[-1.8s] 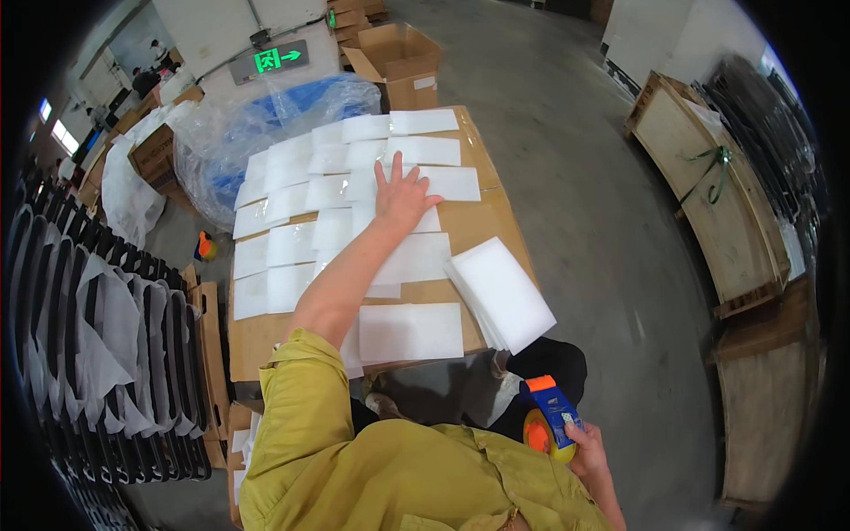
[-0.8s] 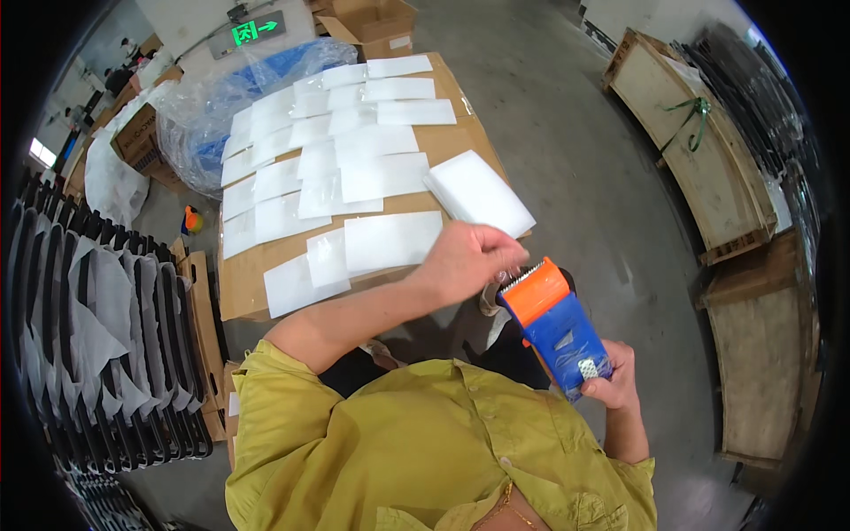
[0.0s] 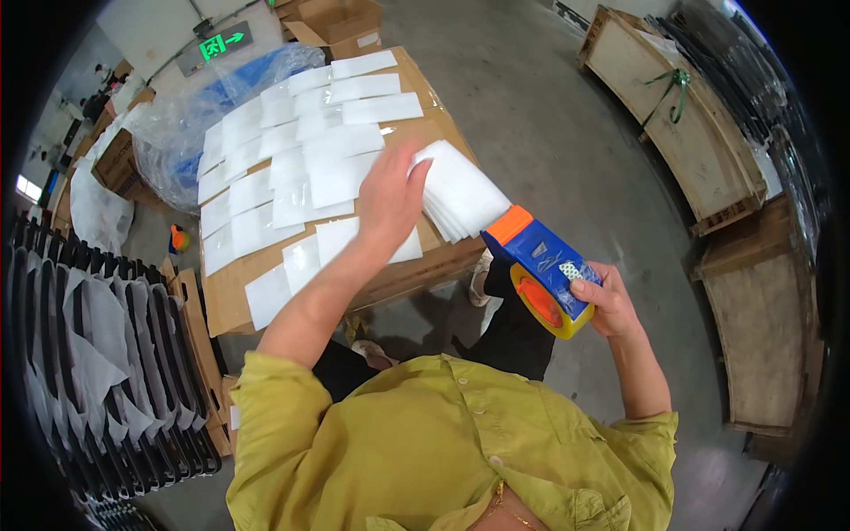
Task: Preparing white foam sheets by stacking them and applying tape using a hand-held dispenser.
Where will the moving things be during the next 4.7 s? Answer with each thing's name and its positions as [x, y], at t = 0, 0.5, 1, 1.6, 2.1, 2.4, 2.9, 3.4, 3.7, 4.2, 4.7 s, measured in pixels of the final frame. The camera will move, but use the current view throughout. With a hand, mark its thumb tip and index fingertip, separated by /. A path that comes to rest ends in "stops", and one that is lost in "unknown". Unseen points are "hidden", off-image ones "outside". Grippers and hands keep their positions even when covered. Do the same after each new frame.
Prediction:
blue and orange tape dispenser: [542, 269] [544, 319] [558, 342] [556, 345] [545, 336] [544, 333] [545, 334] [548, 329] [551, 341] [547, 322] [553, 280]
white foam sheet: [461, 186] [462, 204] [481, 202] [623, 345] [404, 120] [400, 139] [391, 138] stops
left hand: [436, 169]/[418, 150] [485, 222]/[492, 223] [510, 229]/[516, 230] [554, 305]/[577, 284] [386, 138]/[375, 128] [397, 158]/[377, 151] [418, 209]/[412, 193] [449, 257]/[445, 243] [517, 280]/[523, 292] [505, 261]/[503, 270] [451, 157]/[437, 162]
right hand: [574, 283]/[556, 272] [575, 355]/[560, 339] [581, 396]/[570, 368] [583, 322]/[570, 320] [566, 336]/[552, 336] [564, 336]/[551, 338] [566, 338]/[552, 341] [577, 358]/[562, 342] [580, 400]/[571, 366] [581, 380]/[571, 356] [589, 304]/[569, 292]

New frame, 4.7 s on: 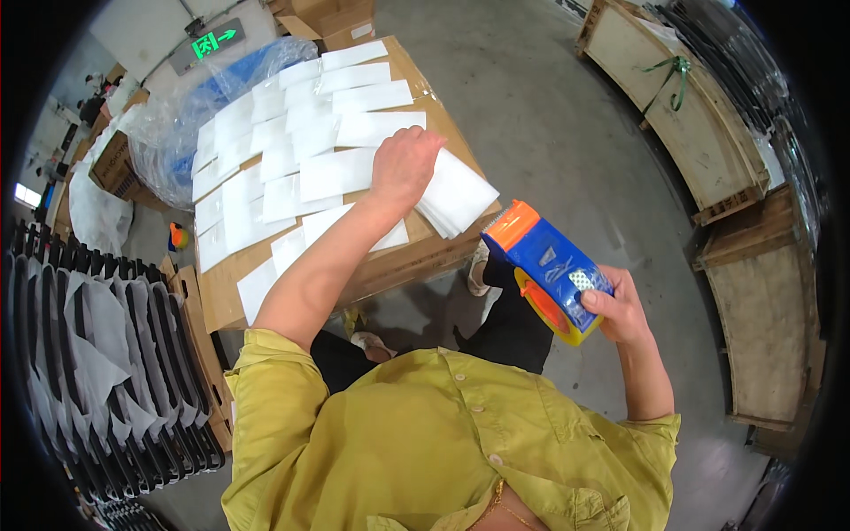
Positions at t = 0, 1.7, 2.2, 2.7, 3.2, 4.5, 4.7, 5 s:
blue and orange tape dispenser: [549, 271] [553, 315] [549, 312] [548, 308] [547, 313] [551, 302] [551, 312] [540, 340]
white foam sheet: [454, 187] [431, 9] [392, 44] [388, 44] [384, 45] stops
left hand: [442, 145]/[428, 150] [403, 40]/[396, 16] [381, 53]/[371, 49] [381, 55]/[370, 56] [374, 62]/[376, 61] [500, 247]/[517, 270] [487, 235]/[507, 261] [504, 284]/[519, 295]
right hand: [586, 296]/[565, 283] [577, 318]/[565, 318] [569, 331]/[562, 327] [571, 325]/[561, 325] [568, 331]/[560, 327] [590, 365]/[575, 320] [593, 376]/[575, 330] [580, 400]/[574, 355]

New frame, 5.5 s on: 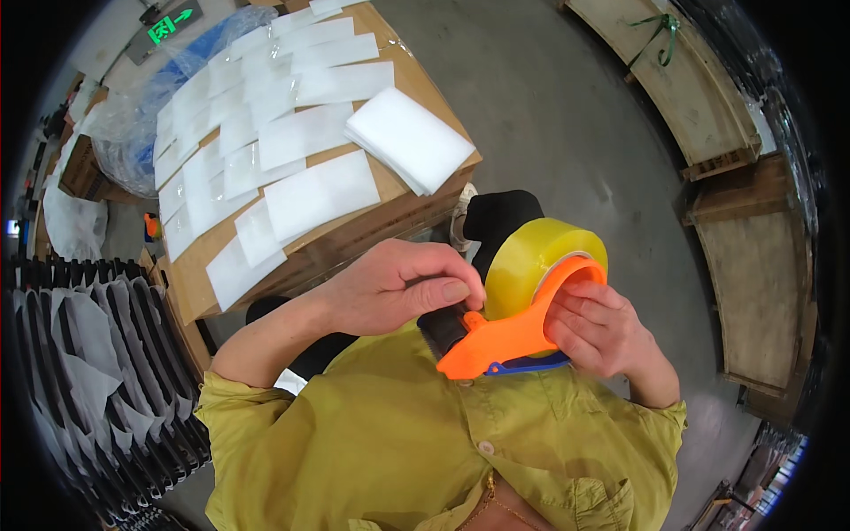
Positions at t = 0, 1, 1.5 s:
blue and orange tape dispenser: [521, 308] [519, 313] [533, 289]
left hand: [464, 299]/[472, 306] [464, 281]/[485, 264] [467, 267]/[499, 253]
right hand: [566, 329]/[558, 318] [563, 324]/[550, 319] [542, 373]/[534, 326]

